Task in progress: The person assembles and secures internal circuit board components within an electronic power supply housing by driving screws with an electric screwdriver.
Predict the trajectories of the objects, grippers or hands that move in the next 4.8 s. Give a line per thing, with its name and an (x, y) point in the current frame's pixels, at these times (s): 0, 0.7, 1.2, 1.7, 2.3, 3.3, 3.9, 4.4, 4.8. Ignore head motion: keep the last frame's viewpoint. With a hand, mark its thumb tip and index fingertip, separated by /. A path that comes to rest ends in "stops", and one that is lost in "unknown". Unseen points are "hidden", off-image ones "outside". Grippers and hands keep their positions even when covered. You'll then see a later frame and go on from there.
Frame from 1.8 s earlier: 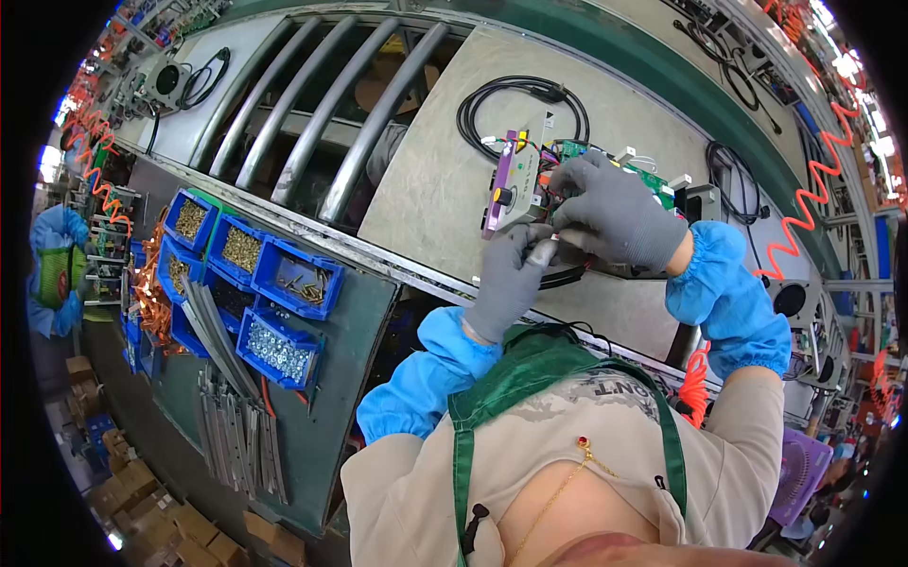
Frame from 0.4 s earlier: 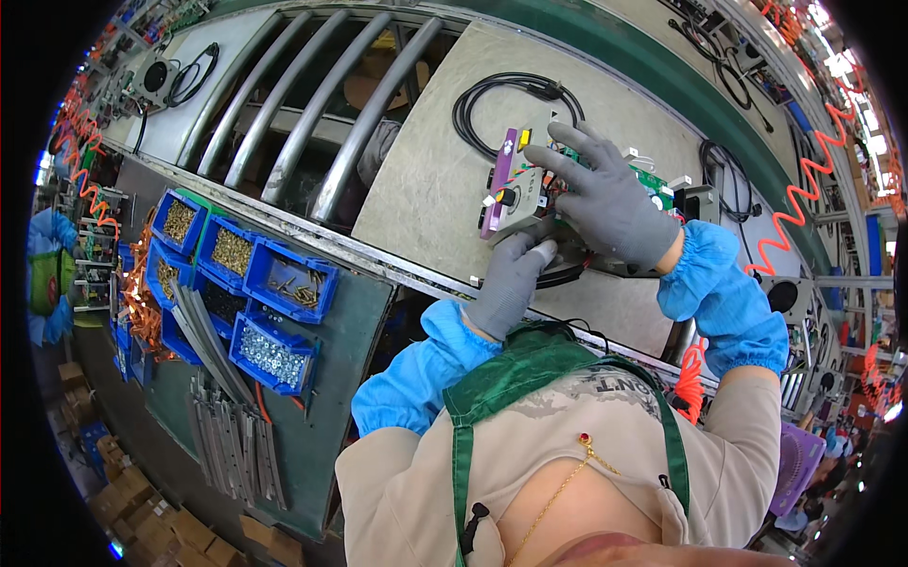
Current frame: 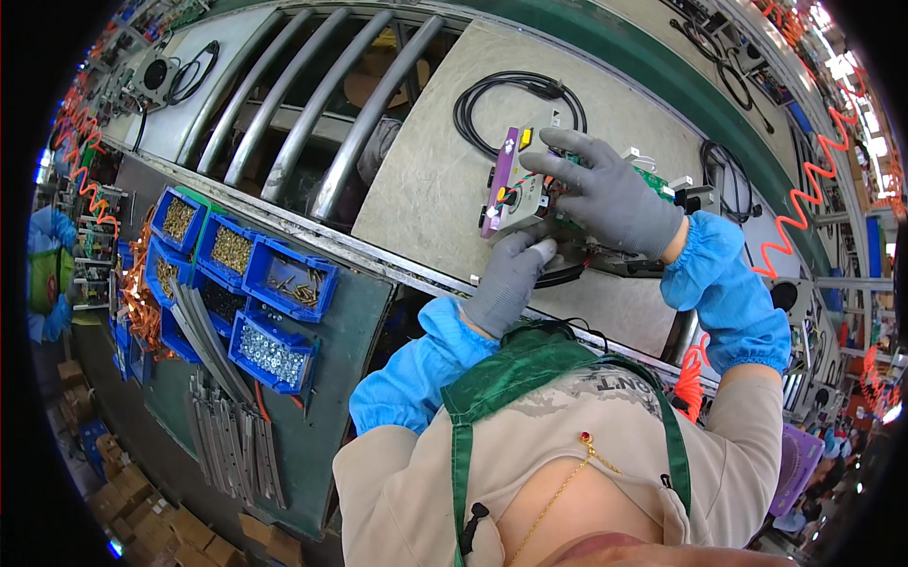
open power supply unit with purple front panel: (575, 196) (575, 194) (576, 194) (578, 195) (579, 196) (603, 204) stops
left hand: (549, 243)/(558, 222) (550, 234)/(565, 236) (546, 245)/(555, 237) (551, 247)/(559, 228) (548, 262)/(556, 234) (574, 288)/(575, 264) (624, 201)/(635, 185) (627, 204)/(617, 191) (602, 218)/(598, 205)
right hand: (564, 212)/(554, 196) (573, 231)/(571, 218) (580, 211)/(579, 207) (566, 204)/(569, 195) (568, 210)/(563, 177) (569, 296)/(567, 274) (608, 290)/(607, 262) (611, 281)/(614, 262) (608, 264)/(609, 246)

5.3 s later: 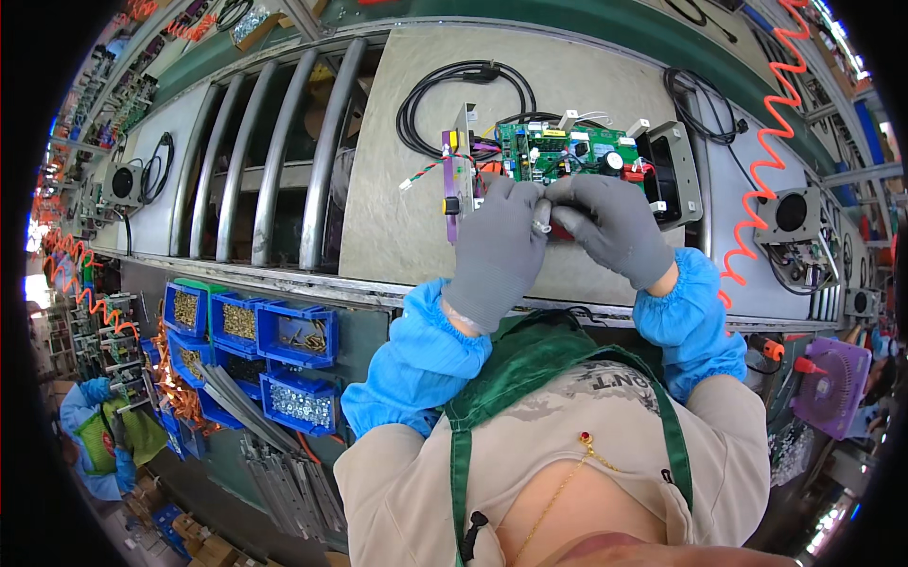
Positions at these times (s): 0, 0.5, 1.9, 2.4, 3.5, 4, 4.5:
open power supply unit with purple front panel: (570, 167) (570, 167) (561, 180) (563, 179) (555, 180) (558, 173) (551, 186)
left hand: (538, 213)/(537, 197) (543, 254)/(548, 237) (556, 216)/(567, 218) (571, 202)/(566, 216) (568, 207)/(558, 208) (547, 228)/(543, 218) (483, 239)/(477, 228)
right hand: (555, 211)/(555, 193) (565, 183)/(566, 168) (574, 183)/(572, 172) (576, 178)/(583, 171) (573, 195)/(596, 189) (566, 188)/(588, 191) (442, 175)/(427, 157)

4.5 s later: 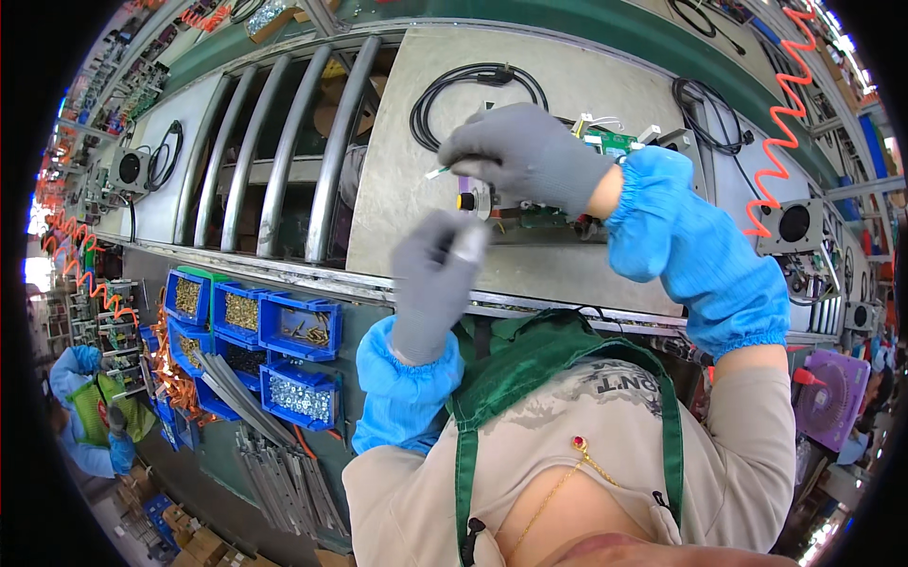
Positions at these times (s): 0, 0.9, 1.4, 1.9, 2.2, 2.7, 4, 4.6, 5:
open power supply unit with purple front panel: (565, 184) (549, 179) (543, 179) (547, 184) (554, 180) (561, 180) (528, 185) (574, 171) (574, 171)
left hand: (497, 234)/(491, 223) (543, 259)/(542, 235) (563, 241)/(561, 212) (566, 223)/(561, 244) (554, 212)/(553, 227) (550, 216)/(551, 200) (535, 228)/(546, 216) (554, 281)/(561, 258) (591, 325)/(594, 302)
right hand: (459, 169)/(444, 151) (538, 154)/(538, 149) (534, 160)/(545, 153) (534, 155)/(541, 144) (526, 161)/(536, 143) (570, 174)/(571, 150) (592, 197)/(570, 171) (651, 287)/(658, 276) (675, 359)/(684, 342)

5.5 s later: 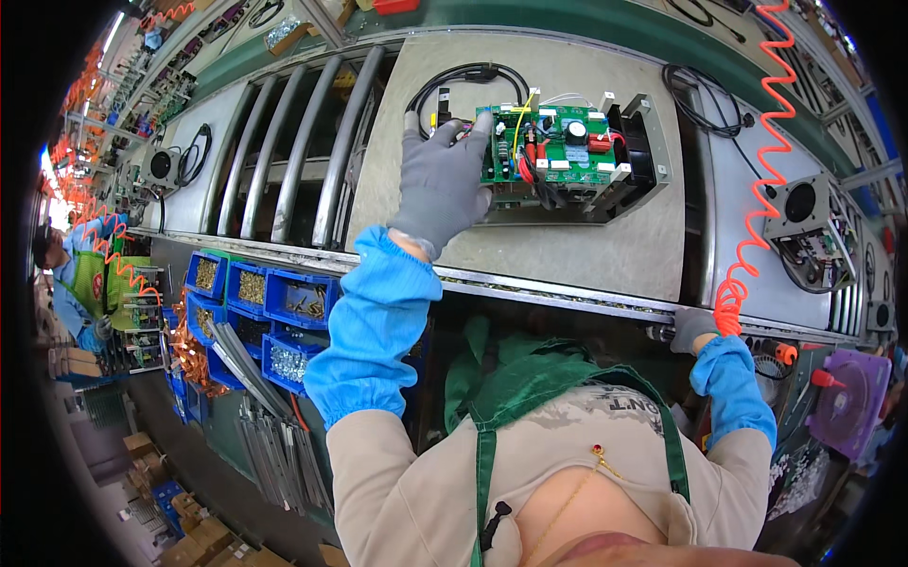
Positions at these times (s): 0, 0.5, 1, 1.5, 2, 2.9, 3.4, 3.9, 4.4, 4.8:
powered screwdriver with orange coiled hose: (664, 333) (628, 337) (540, 340) (480, 328) (455, 324) (461, 326) (466, 321) (470, 323) (488, 307) (465, 248)
left hand: (485, 186)/(487, 118) (515, 225)/(525, 159) (538, 329)/(549, 316) (290, 302)/(289, 294) (306, 298)/(307, 294) (270, 296)/(265, 290) (310, 290)/(305, 281) (326, 296)/(326, 291) (284, 293)/(265, 292) (286, 296)/(279, 297)
right hand: (676, 345)/(683, 324) (647, 368)/(657, 333) (577, 374)/(541, 327) (521, 338)/(509, 331) (491, 341)/(486, 324) (491, 352)/(490, 330) (493, 347)/(490, 324) (495, 348)/(492, 325) (506, 328)/(508, 305) (484, 266)/(475, 238)

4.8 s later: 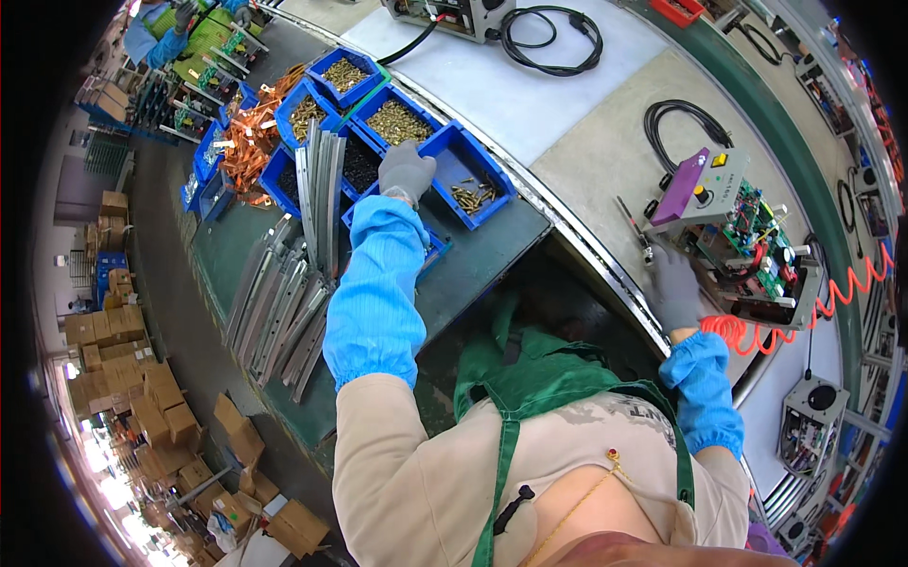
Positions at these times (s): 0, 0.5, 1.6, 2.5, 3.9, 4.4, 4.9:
blue plastic parts bin: (463, 173) (450, 165) (423, 163) (418, 157) (425, 159) (423, 157) (414, 161)
bunch of brass standoffs: (472, 196) hidden (450, 204) (452, 239) hidden (463, 237) (463, 237)
left hand: (429, 159)/(414, 153) (431, 158)/(425, 148) (412, 151)/(410, 142) (409, 148)/(404, 135) (409, 155)/(406, 144) stops
right hand: (643, 278)/(653, 253) (479, 229)/(458, 194) (476, 214)/(472, 196) (468, 209)/(454, 191) (467, 228)/(458, 216) (483, 223)/(472, 197) (466, 208)/(455, 190)

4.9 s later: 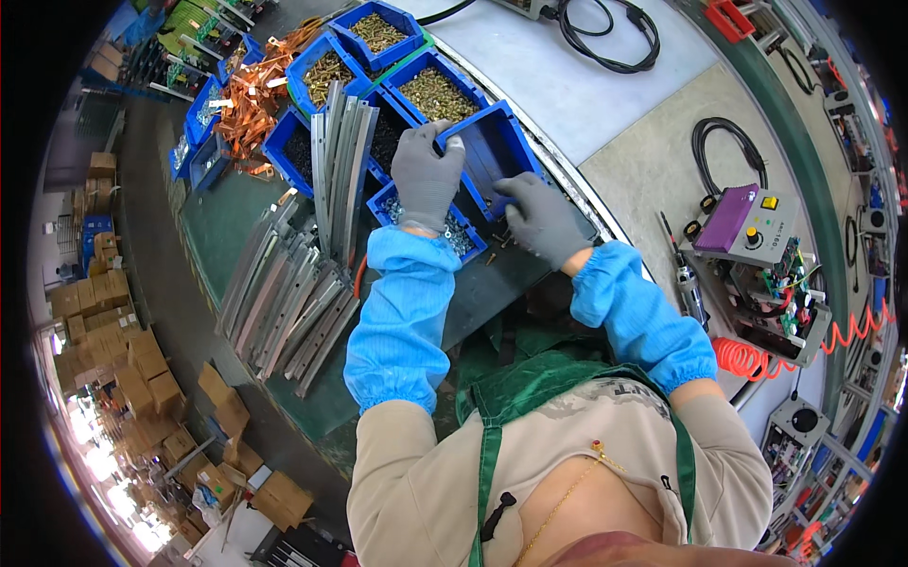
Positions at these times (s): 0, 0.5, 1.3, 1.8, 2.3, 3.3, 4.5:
blue plastic parts bin: (488, 159) (514, 189) (415, 359) (386, 351) (415, 323) (402, 347) (372, 475)
left hand: (455, 137)/(446, 125) (463, 161)/(457, 146) (421, 405)/(416, 362) (406, 398)/(394, 365) (415, 364)/(422, 340) (394, 391)/(394, 355) (423, 482)/(427, 476)
right hand: (514, 206)/(503, 184) (567, 227)/(550, 168) (472, 370)/(451, 330) (433, 375)/(422, 365) (457, 360)/(451, 355) (445, 392)/(416, 329) (388, 482)/(388, 467)

